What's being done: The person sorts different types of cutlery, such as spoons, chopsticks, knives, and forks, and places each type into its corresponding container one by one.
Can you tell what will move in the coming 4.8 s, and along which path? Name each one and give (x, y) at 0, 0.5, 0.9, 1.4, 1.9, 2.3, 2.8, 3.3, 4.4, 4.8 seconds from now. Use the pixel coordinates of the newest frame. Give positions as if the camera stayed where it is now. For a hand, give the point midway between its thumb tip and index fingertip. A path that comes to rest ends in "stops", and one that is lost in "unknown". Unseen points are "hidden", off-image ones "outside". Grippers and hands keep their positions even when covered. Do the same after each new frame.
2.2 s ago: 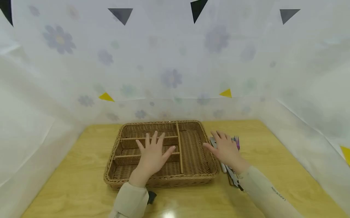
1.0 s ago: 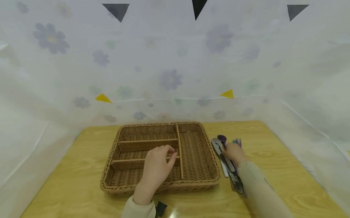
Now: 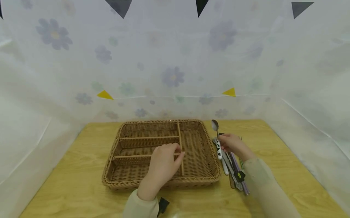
spoon with cow-print handle: (218, 139) (212, 139) (209, 139) (205, 138) (201, 139) (196, 138) (195, 151) (190, 165) (189, 155) (189, 155)
left hand: (185, 154) (186, 146) (185, 137) (192, 133) (198, 133) (195, 133) (195, 140) (196, 143) (188, 140) (186, 141)
right hand: (219, 140) (214, 140) (211, 139) (206, 137) (203, 136) (205, 137) (217, 138) (224, 136) unknown

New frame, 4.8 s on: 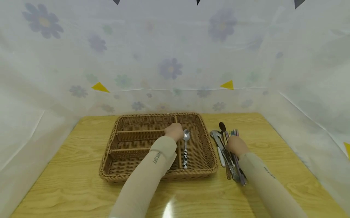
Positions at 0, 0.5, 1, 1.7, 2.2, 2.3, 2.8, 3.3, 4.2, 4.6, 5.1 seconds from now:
purple spoon: (228, 140) (229, 138) (225, 133) (211, 131) (198, 134) (196, 136) (194, 136) (193, 144) (191, 148) stops
left hand: (183, 136) (182, 135) (182, 135) (187, 132) (193, 129) (194, 129) (194, 130) (194, 139) (192, 143) (191, 141) (188, 138)
right hand: (230, 148) (231, 144) (228, 139) (212, 134) (201, 138) (199, 139) (197, 143) (204, 137) (210, 135) (222, 136) (232, 152)

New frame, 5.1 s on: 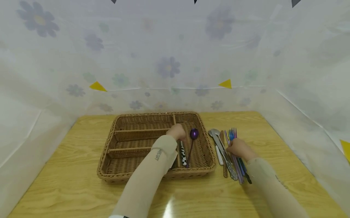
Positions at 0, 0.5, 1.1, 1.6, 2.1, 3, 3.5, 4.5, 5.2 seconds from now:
plain silver spoon: (223, 148) (223, 146) (226, 135) (222, 133) (210, 130) (189, 132) (190, 137) (187, 147) (189, 149)
left hand: (186, 137) (184, 136) (185, 138) (184, 137) (186, 133) (191, 129) (191, 135) (188, 142) (194, 136)
right hand: (231, 152) (227, 153) (228, 144) (222, 138) (211, 135) (197, 137) (213, 131) (216, 133) (219, 153)

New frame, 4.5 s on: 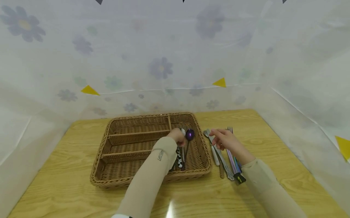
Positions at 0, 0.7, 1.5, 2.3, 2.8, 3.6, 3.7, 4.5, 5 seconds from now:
spoon with white handle: (213, 149) (213, 149) hidden (213, 139) (212, 138) (202, 132) (200, 133) (188, 140) (188, 143)
left hand: (184, 143) (190, 137) (184, 135) (183, 136) (183, 136) (186, 133) (187, 133) (189, 134) (188, 137)
right hand: (212, 133) (216, 153) unknown

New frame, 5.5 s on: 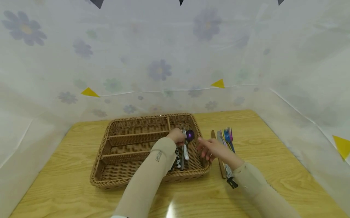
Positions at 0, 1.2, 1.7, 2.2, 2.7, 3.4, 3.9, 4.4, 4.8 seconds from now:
blue fork: (230, 147) (230, 147) (230, 147) (235, 152) (235, 151) (234, 144) (232, 143) (227, 139) (225, 136)
right hand: (199, 144) (223, 146) (233, 149) (237, 150) (237, 151) (232, 142) (230, 139) (227, 137) (225, 135)

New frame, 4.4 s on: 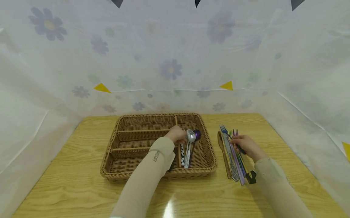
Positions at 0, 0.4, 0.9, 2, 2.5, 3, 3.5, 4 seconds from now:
blue fork: (233, 140) (232, 137) (230, 136) (218, 135) (205, 131) (199, 131) (200, 131) (184, 124)
left hand: (187, 136) (187, 136) (187, 136) (189, 137) (193, 139) (197, 143) (198, 145) (182, 133)
right hand: (233, 139) (231, 137) (229, 136) (219, 135) (206, 134) (201, 133) (202, 134) (216, 131)

